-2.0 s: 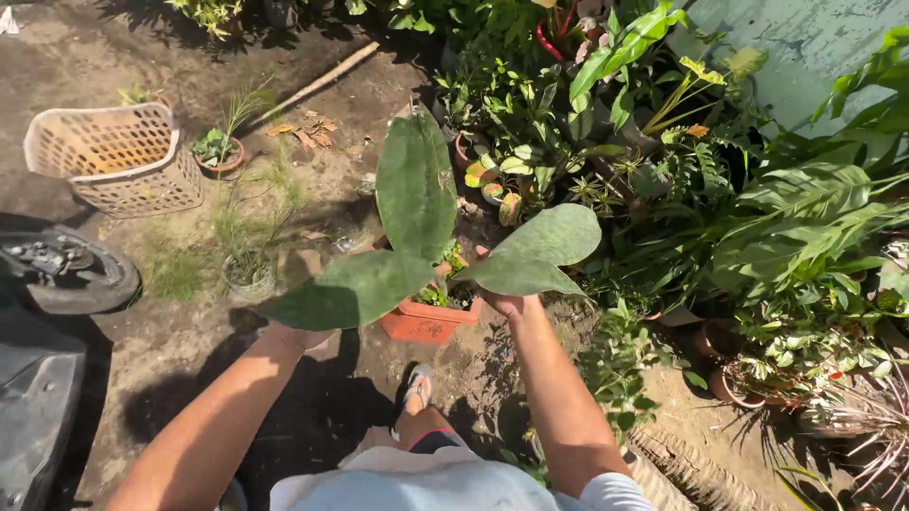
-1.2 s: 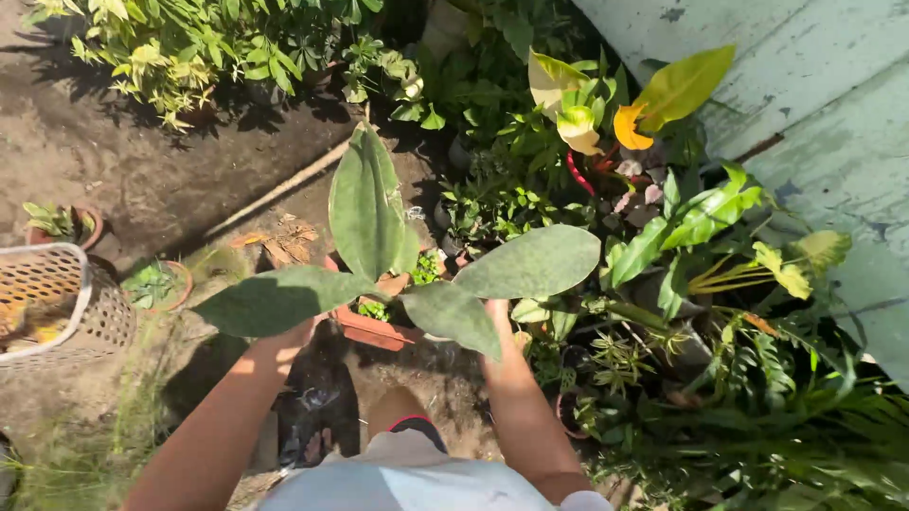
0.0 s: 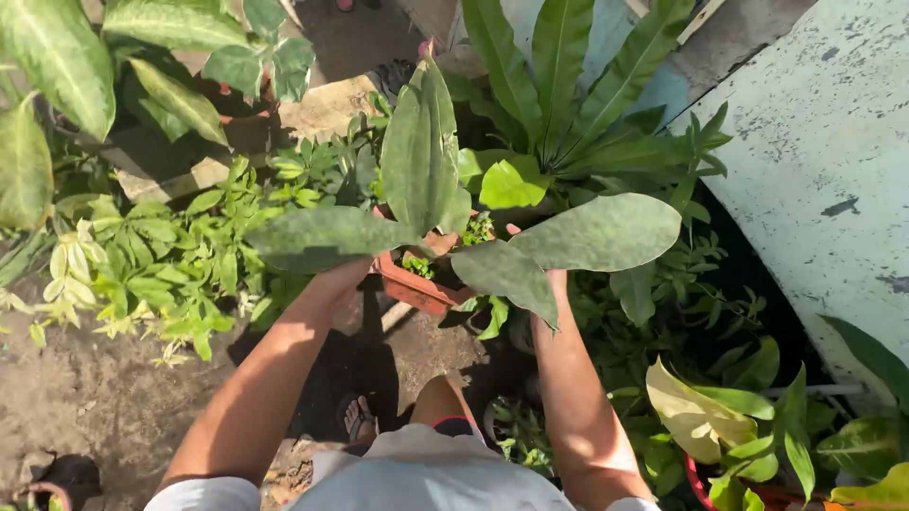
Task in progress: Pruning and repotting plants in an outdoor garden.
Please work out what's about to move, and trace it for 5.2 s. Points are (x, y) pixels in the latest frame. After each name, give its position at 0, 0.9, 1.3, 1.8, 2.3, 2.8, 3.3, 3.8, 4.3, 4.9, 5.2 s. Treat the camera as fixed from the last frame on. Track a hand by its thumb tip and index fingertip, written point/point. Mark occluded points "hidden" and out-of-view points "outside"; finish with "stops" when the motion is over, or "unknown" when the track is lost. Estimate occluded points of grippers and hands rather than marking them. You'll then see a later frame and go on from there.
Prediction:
broad-leaved snake plant in angular terracotta pot: (430, 255) (517, 238) (496, 223) (443, 227) (414, 216) (395, 205) (367, 151) stops
dry brown leaf: (439, 243) (439, 243) (439, 243) (439, 243) (439, 243) (439, 243) (439, 243) (388, 235) (387, 208) (402, 208) (422, 136)
left hand: (379, 225)/(388, 227) (429, 242)/(425, 233) (408, 264)/(396, 247) (390, 302)/(385, 291) (404, 301)/(394, 287) (380, 305)/(373, 297) (397, 302)/(385, 289) (394, 273)/(389, 279) (378, 278)/(380, 282) stops
right hand: (544, 226)/(508, 224) (558, 180)/(539, 180) (522, 200)/(503, 208) (504, 232)/(486, 239) (506, 239)/(483, 245) (450, 239)/(444, 236) (410, 243)/(407, 236) (402, 237)/(399, 230) (402, 228)/(401, 223) (422, 225)/(424, 218) (432, 171)/(443, 177)

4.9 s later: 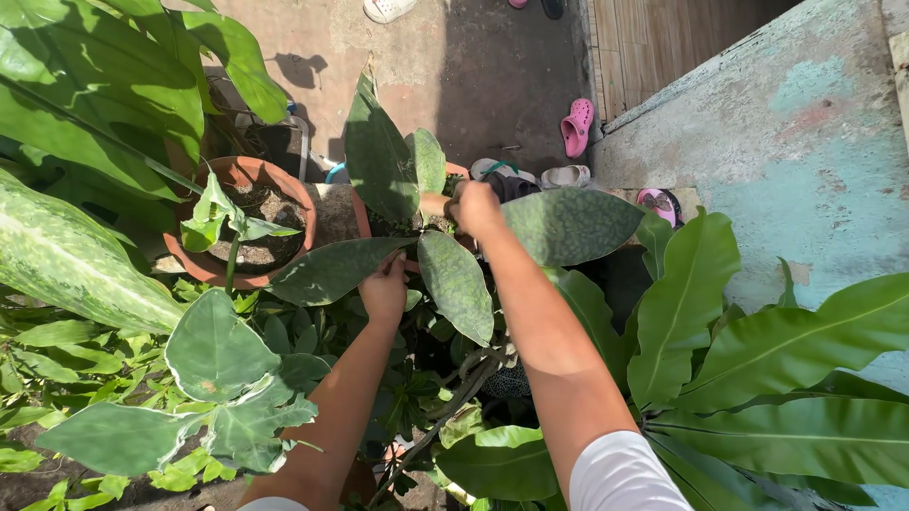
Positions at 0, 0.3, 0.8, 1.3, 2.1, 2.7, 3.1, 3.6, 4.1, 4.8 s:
dry brown leaf: (436, 204) (477, 141) (303, 235) (268, 173) (335, 178) (104, 171) outside outside hidden hidden
left hand: (403, 258)/(403, 255) (397, 264)/(400, 264) (357, 211)/(370, 220) (340, 215)/(347, 211) (355, 164)/(365, 162) (252, 117)/(278, 112) (159, 156)/(180, 160) outside outside outside
right hand: (456, 205)/(460, 197) (484, 152)/(495, 162) (426, 159)/(423, 154) (413, 130)/(411, 128) (362, 163)/(361, 160) (253, 159)/(242, 134) (162, 172)/(155, 142) outside outside outside

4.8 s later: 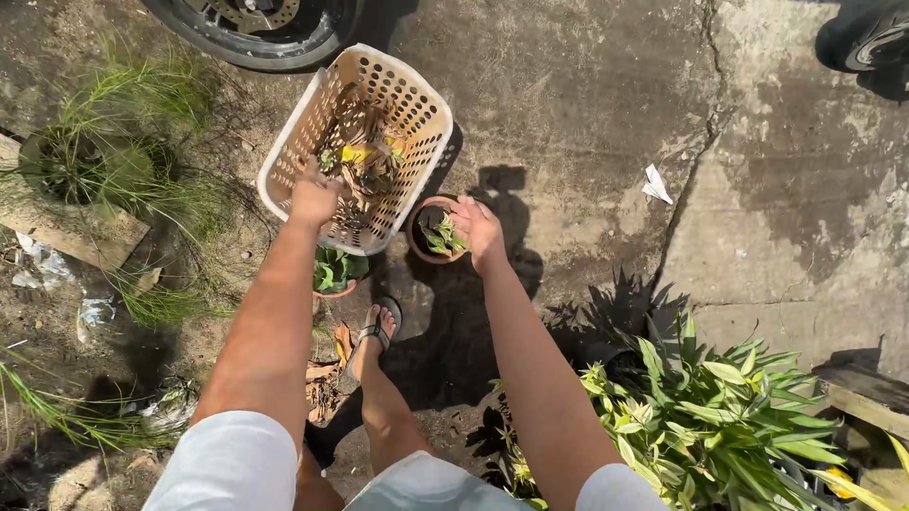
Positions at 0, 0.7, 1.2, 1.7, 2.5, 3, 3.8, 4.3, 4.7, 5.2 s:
round pot with pale variegated plant: (439, 230) (439, 230) (469, 219) (480, 235) (365, 305) outside outside outside outside outside
left hand: (336, 182)/(308, 157) (330, 233)/(322, 221) (450, 236)/(448, 221) (450, 229)/(435, 215) (259, 367)/(260, 359) outside outside outside outside outside
right hand: (470, 201)/(456, 200) (469, 235)/(462, 236) (459, 238)/(449, 235) (489, 273)/(483, 267) (430, 374)/(414, 364) outside outside outside outside outside

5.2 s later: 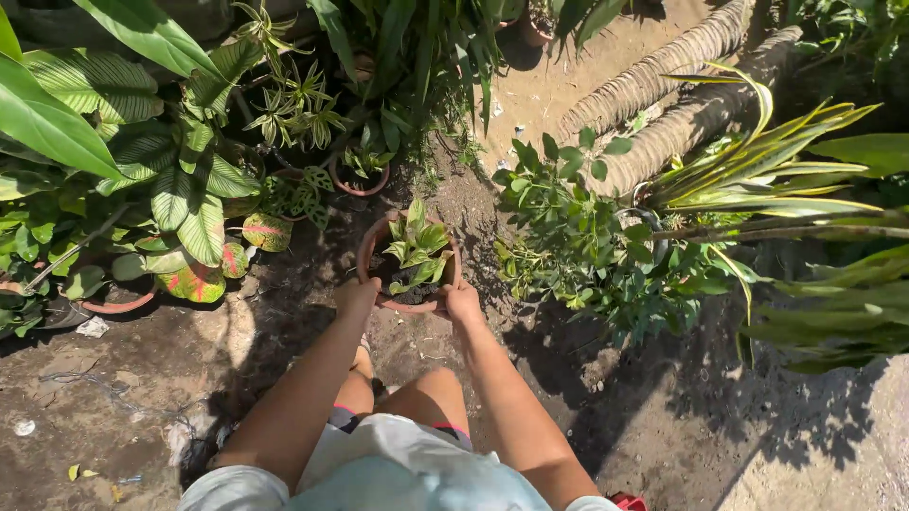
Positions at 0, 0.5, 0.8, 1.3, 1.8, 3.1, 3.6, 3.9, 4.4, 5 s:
round pot with pale variegated plant: (409, 261) (375, 278) (368, 266) (345, 263) (343, 242) (399, 185) (403, 184) (410, 216) (425, 234) (418, 224)
round pot with bright green and yellow plant: (361, 168) (361, 168) (361, 168) (373, 195) (373, 194) (395, 183) stops
left hand: (376, 280)/(373, 290) (360, 294)/(360, 299) (366, 290)/(369, 293) (348, 284)/(346, 285) (344, 267)/(341, 267) (407, 203)/(405, 204) (415, 207)/(411, 207) (414, 233)/(414, 233) (422, 245)/(423, 245) (413, 238)/(416, 239)
right hand: (442, 284)/(437, 278) (416, 265)/(413, 264) (411, 230)/(404, 233) (383, 212)/(382, 211) (380, 210)/(377, 210) (446, 146)/(451, 164) (442, 163)/(446, 173) (427, 166)/(425, 165) (404, 170)/(406, 156) (418, 155)/(420, 161)

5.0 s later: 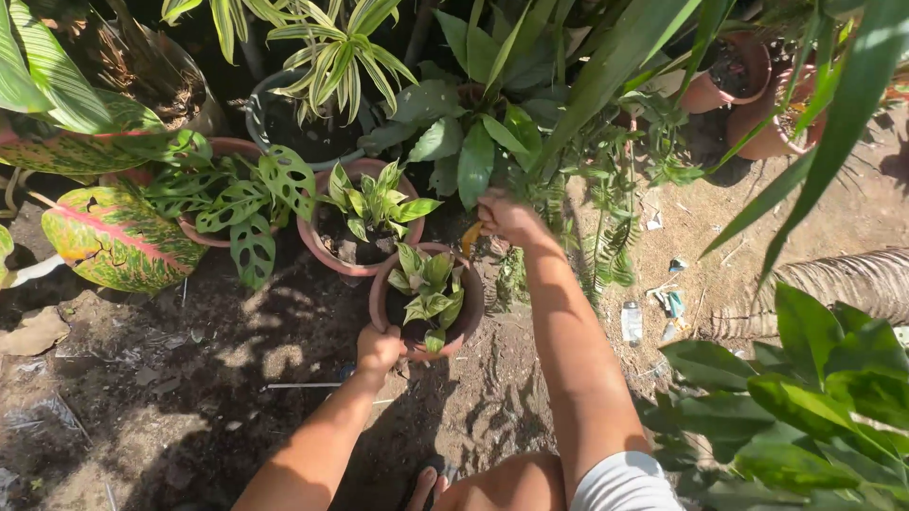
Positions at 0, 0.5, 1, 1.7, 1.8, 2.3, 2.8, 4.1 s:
round pot with pale variegated plant: (426, 299) (446, 255) (462, 218) (506, 277) (506, 277) (506, 277) hidden hidden
wilted yellow-orange leaf: (470, 238) (566, 272) (564, 296) (391, 217) (344, 230) (184, 426) outside outside
left hand: (395, 328)/(400, 333) (436, 295)/(430, 259) (457, 254)/(428, 225) (439, 298)/(445, 295) (411, 305)/(420, 293) outside/(234, 471) outside outside
right hand: (482, 194)/(480, 204) (608, 209)/(592, 220) (621, 236)/(602, 248) (442, 151)/(416, 166) (399, 166)/(372, 183) (161, 448)/(142, 489) outside outside

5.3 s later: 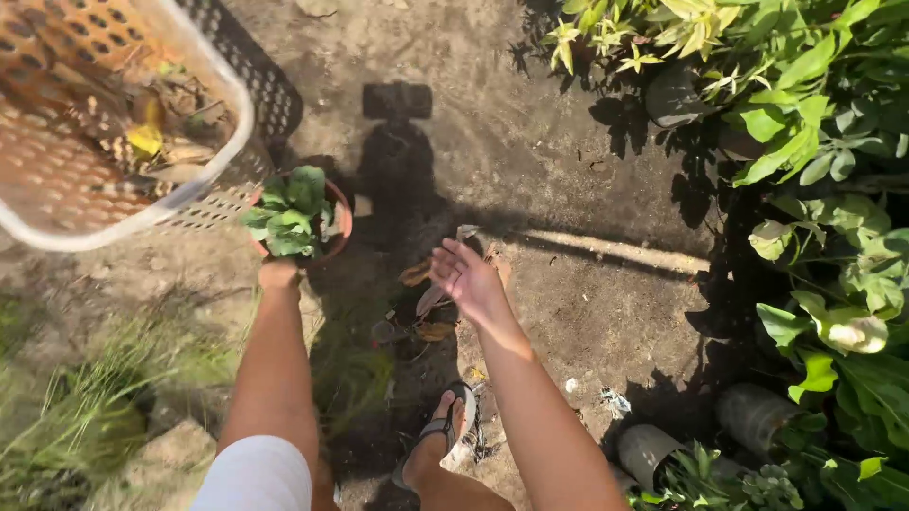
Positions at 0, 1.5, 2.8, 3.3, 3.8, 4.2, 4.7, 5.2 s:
round pot with dark green rosette plant: (300, 217) (674, 462) outside outside outside outside outside outside
left hand: (298, 245)/(296, 249) (618, 474)/(614, 452) outside outside outside outside outside outside
right hand: (463, 246)/(445, 242) (621, 487)/(619, 481) outside outside outside outside outside outside

